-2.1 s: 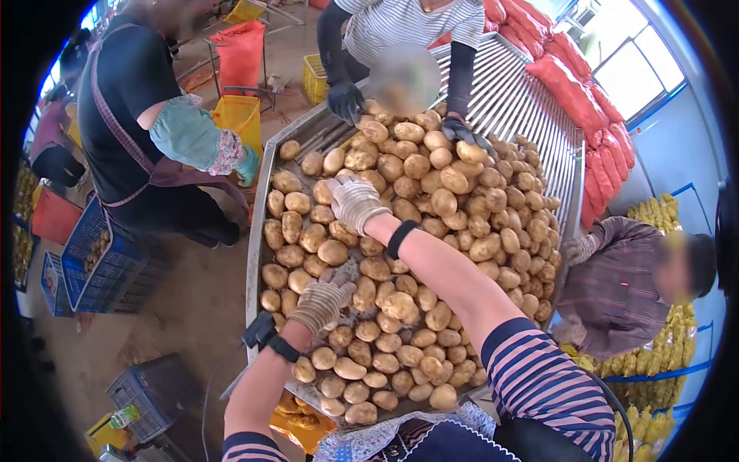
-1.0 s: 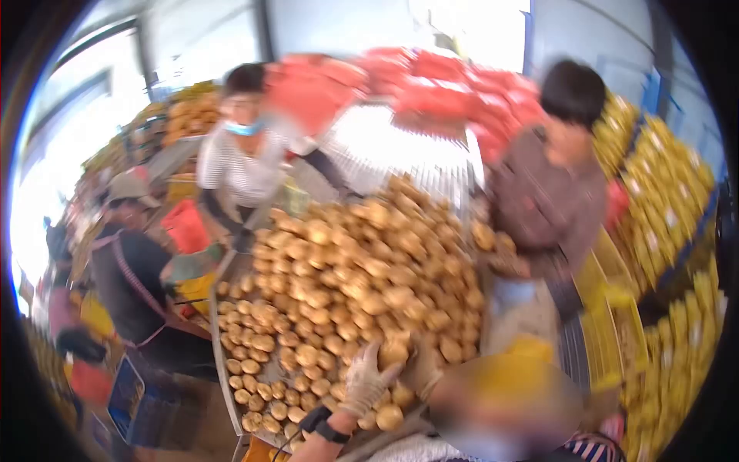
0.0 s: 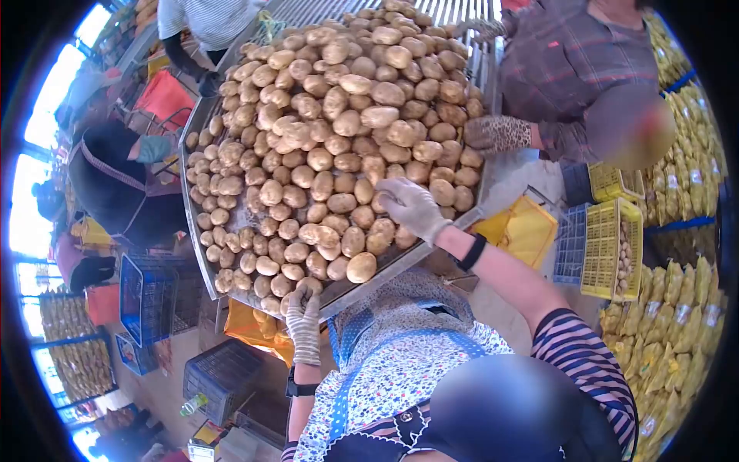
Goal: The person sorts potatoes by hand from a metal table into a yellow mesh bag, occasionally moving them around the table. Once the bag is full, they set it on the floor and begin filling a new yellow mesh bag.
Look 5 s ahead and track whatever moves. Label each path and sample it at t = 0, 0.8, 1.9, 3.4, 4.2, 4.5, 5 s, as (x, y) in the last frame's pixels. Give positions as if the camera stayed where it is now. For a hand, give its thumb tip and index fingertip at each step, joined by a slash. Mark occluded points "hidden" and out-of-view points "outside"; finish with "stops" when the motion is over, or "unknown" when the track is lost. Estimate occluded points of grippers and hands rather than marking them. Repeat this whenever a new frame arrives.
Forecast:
tan potato: hidden (269, 187) (396, 197) hidden hidden hidden hidden
large rough-skinned potato: hidden hidden hidden (211, 153) (197, 191) (197, 198) (251, 237)
left hand: (313, 296)/(306, 285) (279, 203)/(267, 175) (394, 218)/(379, 171) (193, 245)/(182, 239) (184, 189)/(192, 179) (183, 196)/(192, 184) (235, 209)/(248, 203)
right hand: (383, 199)/(381, 187) (275, 175)/(281, 173) (414, 170)/(379, 172) (225, 174)/(215, 159) (211, 161)/(214, 141) (221, 168)/(224, 151) (296, 202)/(290, 190)

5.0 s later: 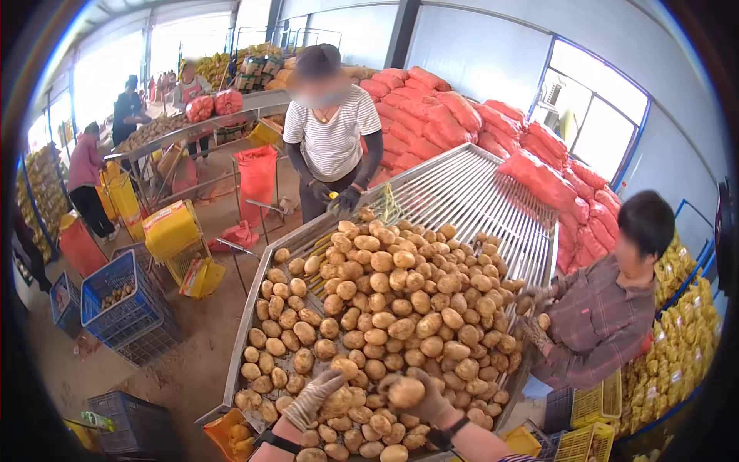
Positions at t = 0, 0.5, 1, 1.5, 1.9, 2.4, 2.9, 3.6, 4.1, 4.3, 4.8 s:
large rough-skinned potato: (336, 401) (412, 420) (484, 427) (531, 435) (567, 437) (540, 455) hidden hidden hidden hidden hidden
large round potato: (405, 392) outside (501, 460) outside outside outside hidden hidden hidden hidden hidden
smooth oval potato: hidden hidden hidden hidden hidden hidden hidden hidden (354, 342) (321, 357) (313, 347)
tan potato: hidden hidden hidden hidden hidden hidden hidden hidden hidden (324, 301) (341, 322)
left hand: (340, 375)/(342, 371) (455, 422)/(442, 404) (485, 399)/(483, 396) (401, 367)/(371, 326) (566, 442)/(570, 417) (553, 446)/(543, 432) (362, 447)/(350, 437) (296, 390)/(304, 385) (290, 361)/(310, 350) (287, 352)/(310, 341) (288, 347)/(307, 335)
right hand: (398, 397)/(389, 383) (460, 450)/(449, 431) (517, 440)/(494, 433) (597, 442)/(592, 435) (569, 442)/(554, 438) outside/(535, 453) (523, 440)/(512, 436) (325, 369)/(328, 362) (352, 335)/(367, 329) (335, 320)/(330, 308) (343, 321)/(344, 315)

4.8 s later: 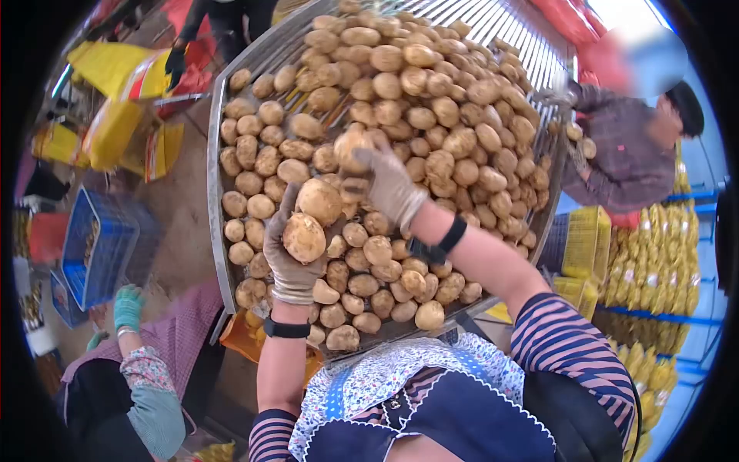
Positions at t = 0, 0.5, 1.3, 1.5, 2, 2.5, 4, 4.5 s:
round mottled potato: (304, 238) (540, 328) hidden hidden hidden hidden hidden hidden
smooth oval potato: (319, 202) (549, 303) hidden hidden hidden hidden hidden hidden
large oblong potato: hidden hidden hidden hidden (522, 181) (543, 234) hidden hidden
tan potato: hidden hidden hidden hidden (466, 140) (556, 215) hidden hidden
oval brown potato: hidden hidden hidden hidden hidden hidden (530, 306) (533, 215)
left hand: (281, 217)/(304, 182) (548, 328)/(553, 296) (405, 317)/(367, 296) (410, 256)/(366, 214) (468, 161)/(461, 125) (556, 246)/(556, 216) (623, 265)/(632, 239) (496, 192)/(497, 169)
right hand: (357, 148)/(352, 137) (548, 300)/(533, 290) (508, 230)/(511, 212) (473, 185)/(468, 168) (530, 188)/(522, 173) (547, 215)/(527, 200) (542, 289)/(527, 290) (535, 194)/(528, 174)

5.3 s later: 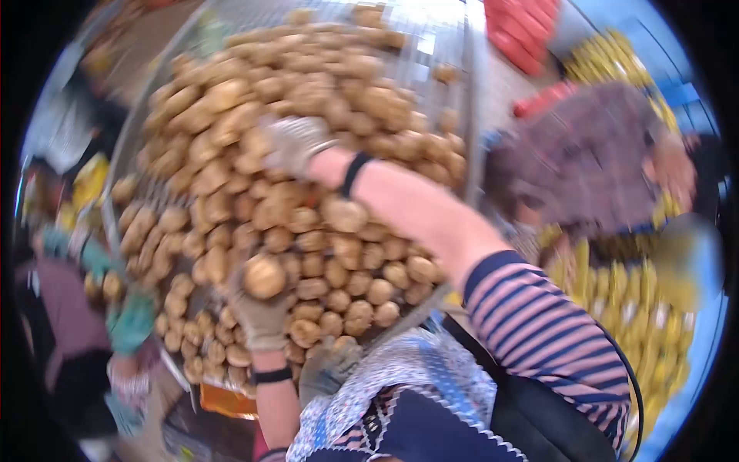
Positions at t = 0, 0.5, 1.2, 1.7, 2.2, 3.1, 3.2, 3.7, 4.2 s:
yellow mesh bag: (486, 277) (486, 277) (486, 277) (480, 276) (492, 267) (482, 269) (484, 270) (486, 269) (471, 280)
metal bag stand: (505, 296) (505, 296) (505, 296) (505, 296) (494, 255) (476, 259) (481, 259) (487, 240) (451, 231)
round tan potato: (264, 276) (406, 322) hidden hidden hidden hidden hidden hidden hidden
large tan potato: (259, 143) (459, 288) hidden hidden hidden hidden hidden hidden hidden
left hand: (240, 269)/(254, 251) (398, 311)/(408, 296) (498, 287)/(491, 273) (464, 261)/(454, 256) (474, 255)/(465, 252) (475, 258)/(467, 258) (474, 259)/(466, 259) (464, 259)/(462, 258) (458, 266)/(454, 270)
right hand: (266, 159)/(273, 136) (465, 303)/(454, 275) (497, 329)/(500, 315) (490, 319)/(502, 307) (473, 339)/(471, 339) (510, 268)/(513, 270) (515, 258)/(517, 261) (533, 243)/(537, 242) (480, 298)/(478, 304)

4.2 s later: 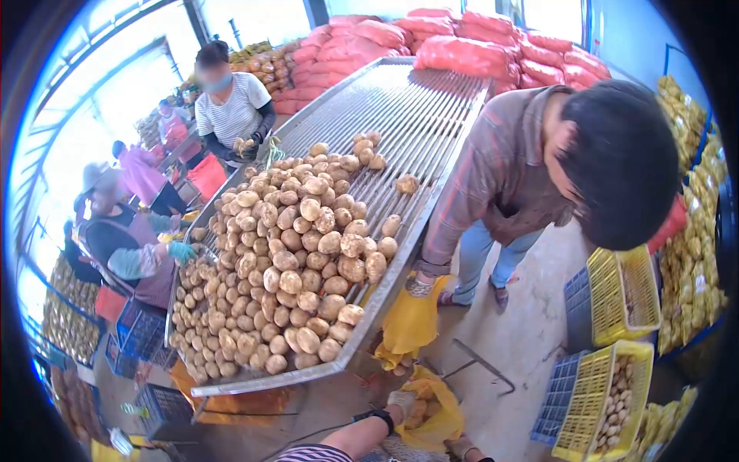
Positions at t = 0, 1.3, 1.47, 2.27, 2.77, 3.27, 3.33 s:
yellow mesh bag: (430, 410) outside outside outside (146, 445) (171, 437) (167, 437)
left hand: (416, 388)/(415, 393) outside outside outside (149, 451)/(150, 450) (151, 439)/(154, 437) (157, 440)/(160, 438)
right hand: (447, 437)/(446, 444) outside outside (145, 456)/(149, 460) (148, 440)/(155, 443) (140, 448)/(141, 437) (128, 441)/(125, 431)

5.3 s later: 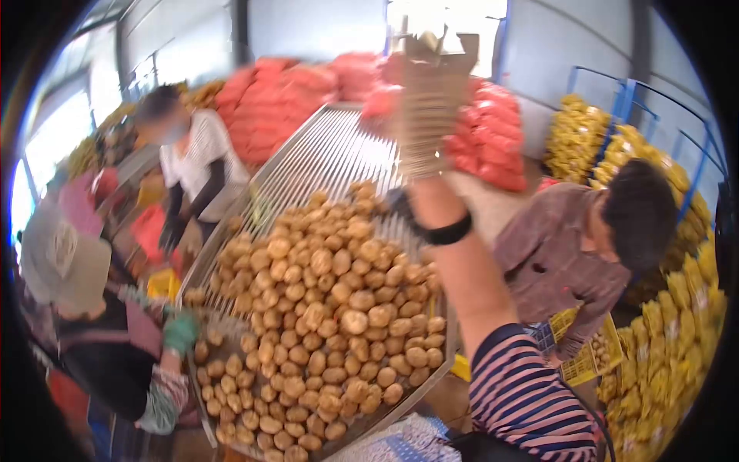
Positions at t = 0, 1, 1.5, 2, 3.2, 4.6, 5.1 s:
smooth oval potato: hidden hidden hidden hidden hidden (240, 398) (260, 414)
mottled oval potato: hidden hidden hidden hidden (283, 338) (259, 394) (280, 424)

